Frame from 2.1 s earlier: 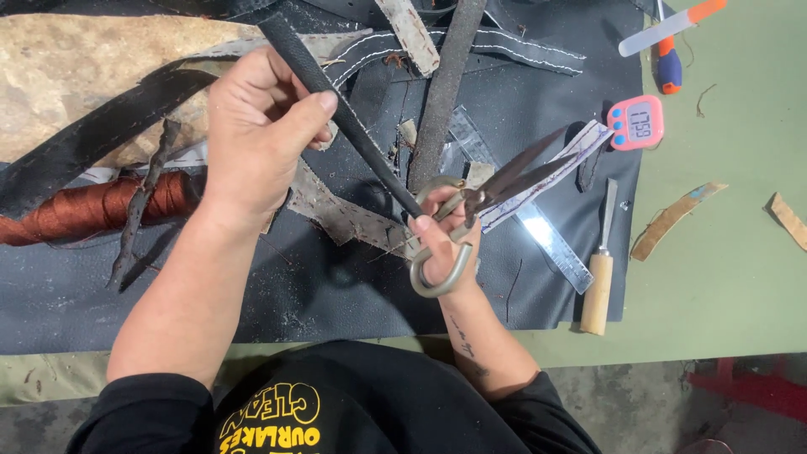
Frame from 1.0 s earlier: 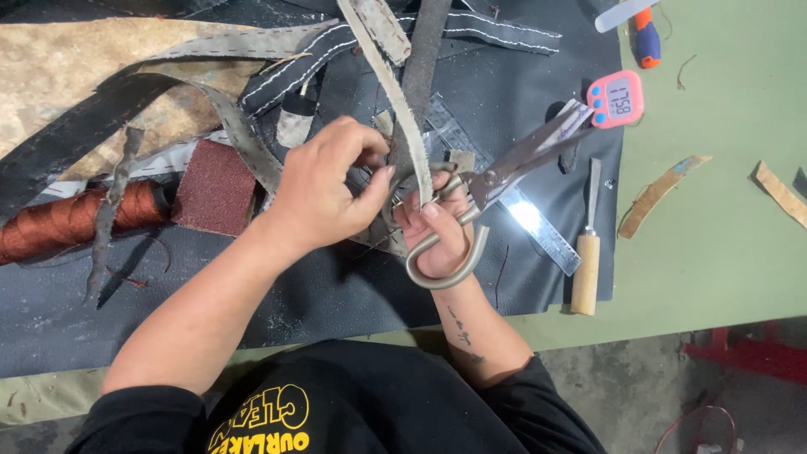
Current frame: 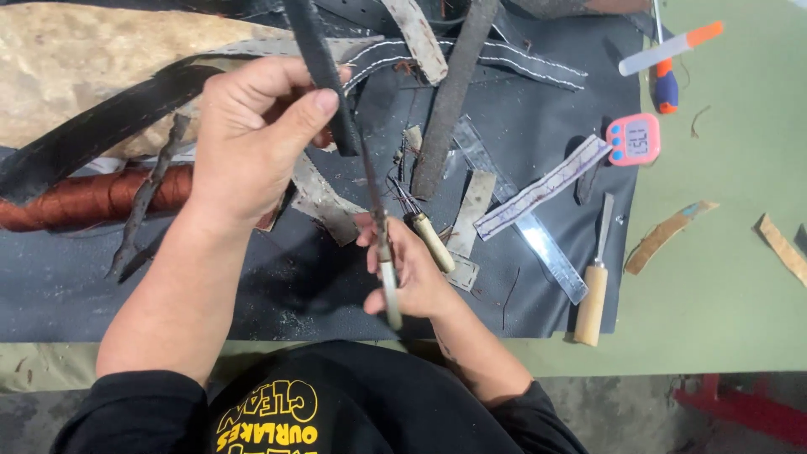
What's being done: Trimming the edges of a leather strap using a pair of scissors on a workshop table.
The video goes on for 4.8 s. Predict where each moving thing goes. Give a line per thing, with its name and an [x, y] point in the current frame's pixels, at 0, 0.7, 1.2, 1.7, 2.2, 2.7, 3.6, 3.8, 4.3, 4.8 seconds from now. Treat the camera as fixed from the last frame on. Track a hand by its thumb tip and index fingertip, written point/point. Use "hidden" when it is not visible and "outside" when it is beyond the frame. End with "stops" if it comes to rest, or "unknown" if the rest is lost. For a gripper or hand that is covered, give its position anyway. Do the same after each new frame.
large metal scissors: [381, 230] [390, 227] [394, 224] [396, 225] [398, 226] [395, 224] [391, 216] [390, 214] [386, 218] [386, 224]
narrow black leather strap: [315, 53] [357, 62] [374, 66] [377, 68] [376, 70] [372, 75] [364, 77] [364, 78] [355, 75] [355, 85]
left hand: [337, 94]/[341, 77] [372, 128]/[380, 99] [379, 133]/[383, 120] [379, 134]/[385, 115] [383, 138]/[390, 116] [380, 141]/[389, 105] [369, 125]/[357, 108] [363, 114]/[347, 121] [365, 116]/[346, 136] [362, 123]/[337, 150]
right hand: [372, 304]/[359, 217] [409, 305]/[358, 225] [408, 308]/[363, 218] [411, 308]/[364, 219] [423, 310]/[377, 250] [407, 287]/[382, 262] [396, 273]/[377, 257] [400, 275]/[372, 253] [395, 281]/[363, 247] [407, 298]/[356, 239]

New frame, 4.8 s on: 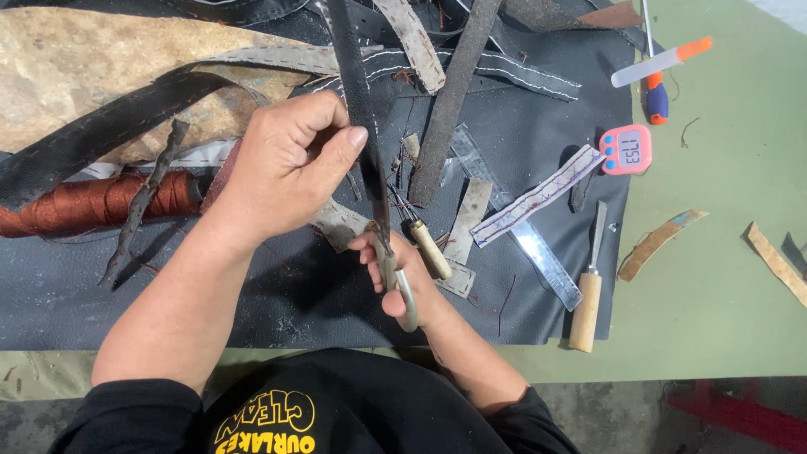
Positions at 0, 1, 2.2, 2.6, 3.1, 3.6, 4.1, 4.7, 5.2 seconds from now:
large metal scissors: [385, 231] [395, 234] [406, 243] [408, 245] [401, 243] [388, 242] [402, 250] [399, 252] [392, 248]
narrow black leather strap: [357, 95] [377, 108] [403, 109] [407, 113] [408, 115] [381, 112] [400, 126] [397, 129] [385, 125]
left hand: [363, 132]/[338, 158] [380, 153]/[352, 177] [399, 163]/[380, 179] [402, 171]/[380, 184] [393, 169]/[388, 186] [375, 149]/[369, 165] [391, 169]/[384, 183] [388, 170]/[381, 187] [367, 152]/[373, 167]
right hand: [406, 305]/[354, 246] [405, 291]/[379, 274] [414, 323]/[367, 223] [428, 321]/[376, 247] [400, 299]/[375, 257] [398, 306]/[362, 243] [414, 322]/[368, 225] [408, 302]/[375, 263] [401, 295]/[366, 254]

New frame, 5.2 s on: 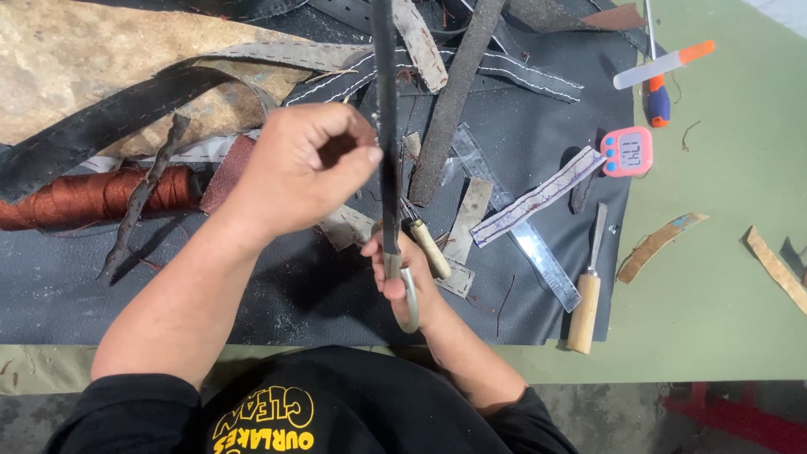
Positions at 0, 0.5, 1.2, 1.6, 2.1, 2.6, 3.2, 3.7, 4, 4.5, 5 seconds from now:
narrow black leather strap: [387, 124] [372, 126] [380, 139] [382, 144] [368, 142] [376, 158] [374, 160] [373, 156] [369, 157] [391, 183] [390, 185]
left hand: [369, 151]/[375, 166] [363, 154]/[359, 168] [372, 163]/[368, 180] [372, 163]/[371, 180] [355, 146]/[356, 156] [368, 163]/[365, 178] [369, 167]/[365, 181] [365, 155]/[366, 172] [360, 150]/[356, 166] [385, 175]/[381, 189] [386, 174]/[380, 191]
right hand: [400, 295]/[365, 253] [412, 316]/[353, 243] [409, 314]/[366, 263] [398, 292]/[368, 262] [395, 301]/[355, 252] [410, 312]/[356, 240] [406, 306]/[370, 268] [387, 293]/[359, 249] [386, 304]/[356, 238] [413, 321]/[366, 237] [405, 298]/[373, 260]

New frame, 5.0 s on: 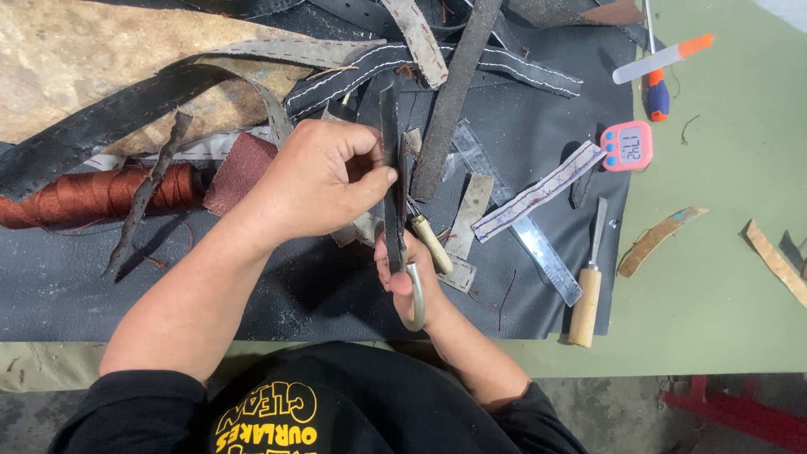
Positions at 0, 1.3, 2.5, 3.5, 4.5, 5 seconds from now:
large metal scissors: [402, 235] [410, 233] [445, 219] [392, 223] [443, 201] [445, 202]
narrow black leather strap: [392, 179] [400, 205] [420, 228] [403, 143] [408, 113] [415, 115]
left hand: [388, 168]/[382, 185] [395, 177]/[396, 189] [426, 211]/[424, 213] [348, 151]/[353, 162] [305, 102]/[280, 105] [295, 95]/[298, 74]
right hand: [408, 292]/[376, 256] [417, 306]/[364, 226] [448, 259]/[401, 242] [393, 287]/[368, 231] [436, 240]/[401, 213] [439, 242]/[401, 215]

